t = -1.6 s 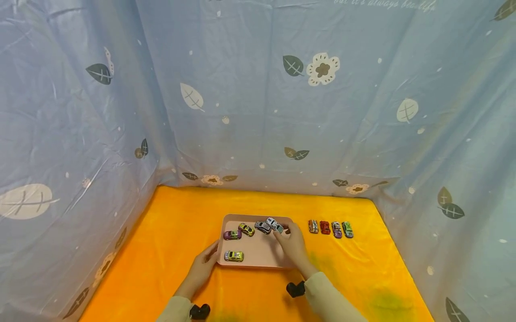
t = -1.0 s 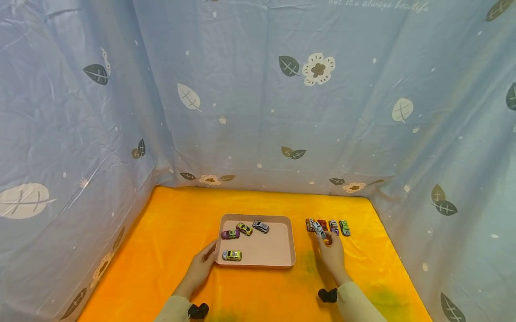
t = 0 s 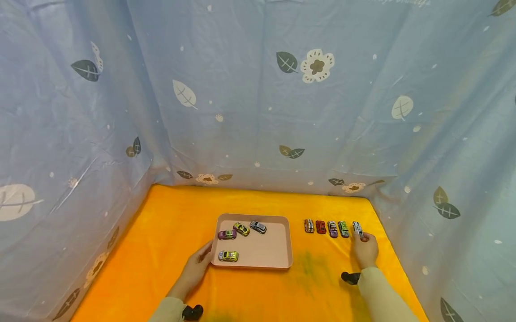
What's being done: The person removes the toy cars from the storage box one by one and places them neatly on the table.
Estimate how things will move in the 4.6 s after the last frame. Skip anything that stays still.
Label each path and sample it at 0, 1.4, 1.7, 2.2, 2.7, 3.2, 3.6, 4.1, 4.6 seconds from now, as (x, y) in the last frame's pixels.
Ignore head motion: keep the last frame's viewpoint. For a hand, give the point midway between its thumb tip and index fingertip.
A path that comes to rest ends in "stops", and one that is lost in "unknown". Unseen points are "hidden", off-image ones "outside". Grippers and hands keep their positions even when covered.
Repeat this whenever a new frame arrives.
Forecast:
right hand: (363, 235) (360, 238) (360, 240) (347, 250) (321, 242) (293, 235) (276, 229) (267, 228) (264, 230)

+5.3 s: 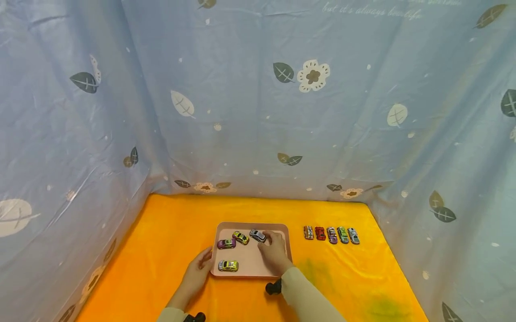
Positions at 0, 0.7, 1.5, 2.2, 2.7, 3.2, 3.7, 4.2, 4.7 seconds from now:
silver toy car: (258, 236) (259, 238) (261, 239) (266, 233) (302, 233) (314, 244) (313, 247) (311, 250) (311, 252)
right hand: (262, 240) (260, 241) (263, 244) (264, 236) (303, 237) (316, 252) stops

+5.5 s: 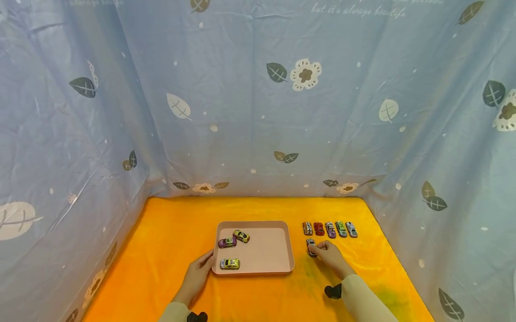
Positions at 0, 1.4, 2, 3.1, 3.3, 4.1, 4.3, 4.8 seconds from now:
yellow and black toy car: (241, 235) (241, 235) (238, 233) (239, 234) (240, 234) (275, 231) (286, 230) (322, 238)
right hand: (316, 250) (268, 230) (242, 235) (242, 243) (243, 243) (276, 238) (290, 237) (325, 245)

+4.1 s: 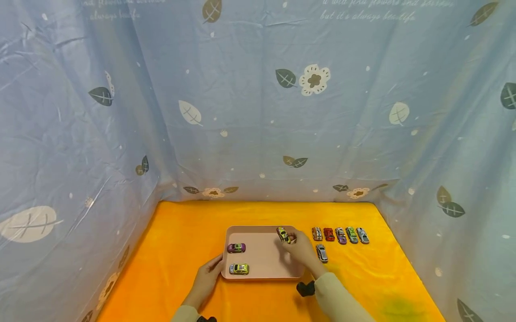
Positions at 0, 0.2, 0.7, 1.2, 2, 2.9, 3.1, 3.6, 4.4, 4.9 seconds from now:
yellow and black toy car: (284, 235) (296, 234) (333, 243) (339, 249) (334, 250) stops
right hand: (285, 243) (299, 242) (335, 250) (341, 255) (336, 256) (338, 254) (340, 249) (297, 238) (257, 250) (245, 259)

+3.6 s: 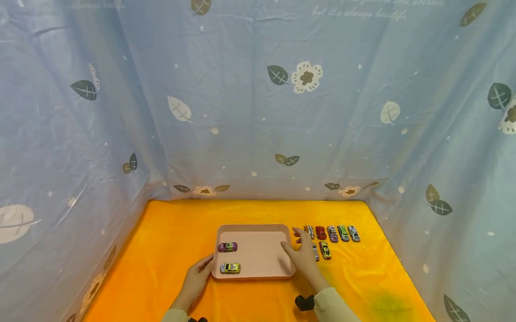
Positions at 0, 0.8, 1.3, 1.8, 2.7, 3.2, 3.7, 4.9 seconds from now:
lime and white toy car: (230, 268) (230, 268) (230, 268) (230, 267) (231, 268) (245, 249) (269, 234) (327, 239)
right hand: (288, 237) (248, 249) (236, 259) (232, 272) (233, 275) (244, 253) (266, 235) (328, 240)

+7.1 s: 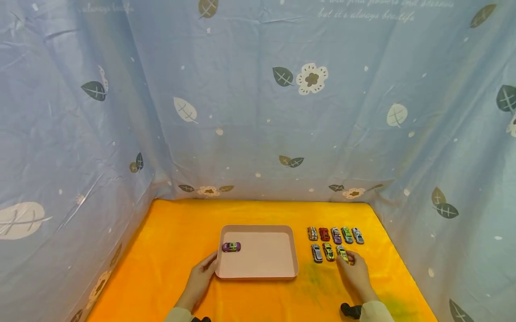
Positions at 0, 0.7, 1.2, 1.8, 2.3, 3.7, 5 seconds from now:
purple and green toy car: (231, 247) (231, 247) (231, 247) (231, 247) (231, 247) (232, 251) (288, 227)
right hand: (344, 255) (346, 252) (309, 236) (266, 230) (241, 242) (234, 256) (290, 231)

